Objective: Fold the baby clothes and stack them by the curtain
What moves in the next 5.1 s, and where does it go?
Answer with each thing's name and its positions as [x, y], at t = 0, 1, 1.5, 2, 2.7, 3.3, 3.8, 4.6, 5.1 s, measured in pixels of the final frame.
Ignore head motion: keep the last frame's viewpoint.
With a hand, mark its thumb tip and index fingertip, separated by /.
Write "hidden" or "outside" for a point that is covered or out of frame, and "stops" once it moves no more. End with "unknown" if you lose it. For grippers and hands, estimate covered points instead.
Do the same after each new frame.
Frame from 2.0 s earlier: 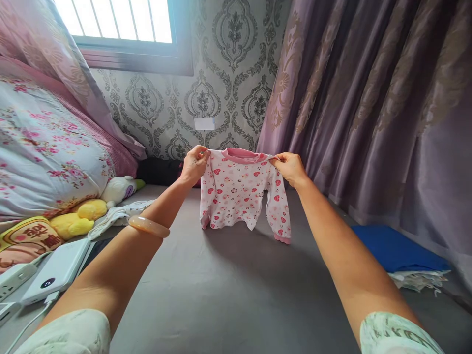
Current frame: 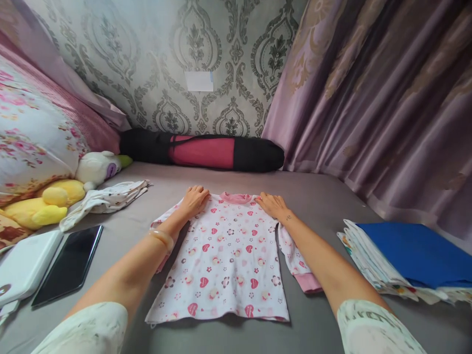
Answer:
pink and white heart-print baby shirt: [229, 254] [225, 243] [230, 238] [227, 235] stops
left hand: [209, 195]/[208, 198] [221, 190]/[217, 190] [253, 201]/[255, 202] [263, 207]/[263, 201] [269, 210]/[270, 202] [274, 213]/[272, 204] [274, 214]/[271, 204] [275, 218]/[271, 201] [275, 217]/[270, 193]
right hand: [256, 200]/[261, 199] [247, 192]/[247, 189] [295, 237]/[302, 246] [306, 234]/[311, 236] [324, 203]/[322, 197] [314, 207]/[319, 206] unknown

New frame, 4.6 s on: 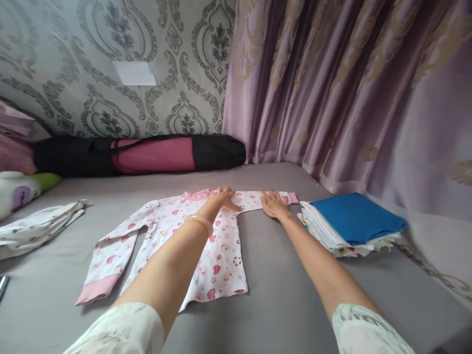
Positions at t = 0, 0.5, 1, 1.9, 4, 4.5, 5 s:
left hand: [242, 212]/[238, 196] [242, 211]/[235, 188] [217, 232]/[218, 210] [91, 255]/[77, 265] unknown
right hand: [261, 198]/[261, 192] [267, 198]/[267, 192] [243, 199]/[242, 189] [192, 204]/[192, 195] [158, 212]/[164, 202] [152, 214]/[160, 202] [152, 215]/[160, 203]

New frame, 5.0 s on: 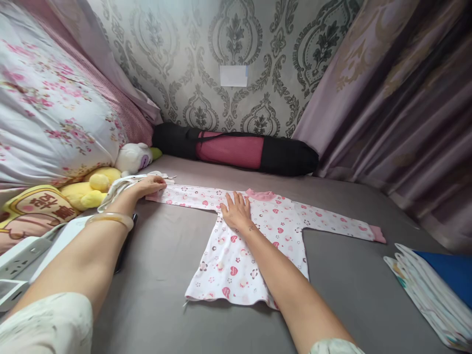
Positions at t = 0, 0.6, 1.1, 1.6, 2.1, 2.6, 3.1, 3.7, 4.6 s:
left hand: [167, 187]/[163, 190] [167, 184]/[166, 183] [218, 202]/[220, 194] [212, 197]/[211, 191] [250, 205]/[251, 196] [250, 208]/[249, 195] [306, 304]/[295, 297] [318, 315]/[307, 320] [322, 315]/[318, 320]
right hand: [222, 204]/[227, 194] [222, 204]/[226, 194] [222, 204]/[226, 194] [230, 202]/[233, 192] [266, 205]/[272, 195] [270, 204]/[274, 193] [309, 228]/[299, 222] [308, 229]/[296, 228] [306, 227]/[300, 228]

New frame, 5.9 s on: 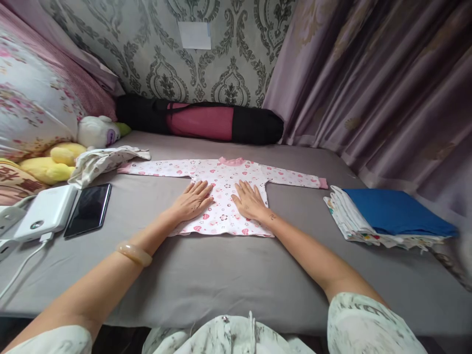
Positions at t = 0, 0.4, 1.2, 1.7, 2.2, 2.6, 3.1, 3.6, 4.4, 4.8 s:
left hand: [212, 199]/[213, 186] [211, 207]/[213, 189] [185, 221]/[171, 222] [188, 215]/[181, 208] [183, 218]/[181, 216] [218, 206]/[218, 195] [230, 200]/[228, 192] [231, 169]/[230, 163] stops
right hand: [233, 196]/[236, 184] [240, 202]/[241, 188] [251, 241]/[245, 238] [213, 217]/[211, 203] [213, 235]/[207, 219] [236, 210]/[233, 199] [243, 195]/[243, 193] [233, 168]/[237, 161] [263, 164]/[261, 167] [299, 167]/[300, 164]

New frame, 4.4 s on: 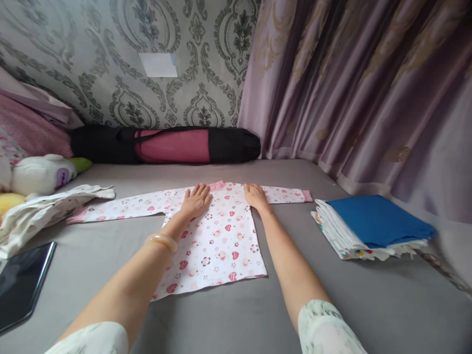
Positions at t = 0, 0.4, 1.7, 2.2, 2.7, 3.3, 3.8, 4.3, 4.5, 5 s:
pink and white heart-print baby shirt: [212, 234] [212, 234] [216, 232] [221, 229] [215, 235] [210, 233] stops
left hand: [210, 196]/[209, 187] [211, 195]/[211, 184] [256, 201]/[250, 187] [256, 205]/[251, 186] [218, 183]/[215, 184] [204, 197]/[200, 183] [191, 191]/[193, 185] [186, 197]/[191, 190] [185, 199]/[191, 191] [198, 193]/[199, 187]
right hand: [244, 185]/[243, 187] [280, 184]/[281, 179] [294, 167]/[299, 170] [261, 156]/[266, 161] [234, 166]/[236, 168] [260, 165]/[247, 171] [252, 177]/[246, 180] [227, 191]/[235, 182] [225, 194]/[235, 184] [220, 192]/[226, 182]

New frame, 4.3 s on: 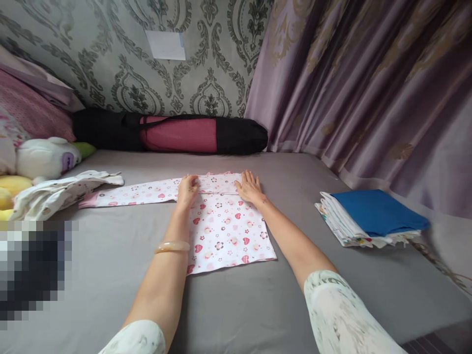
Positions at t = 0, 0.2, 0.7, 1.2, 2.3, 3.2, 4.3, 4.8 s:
left hand: [196, 185]/[200, 179] [195, 187]/[200, 180] [208, 182]/[208, 176] [216, 187]/[210, 181] [186, 179]/[185, 169] [193, 174]/[192, 168] [210, 187]/[206, 180] [211, 187]/[205, 181]
right hand: [236, 181]/[243, 173] [234, 183]/[243, 175] [229, 182]/[234, 172] [225, 184]/[230, 175] [202, 187]/[204, 179] [193, 194]/[194, 177] [235, 186]/[241, 177] [236, 185]/[245, 177]

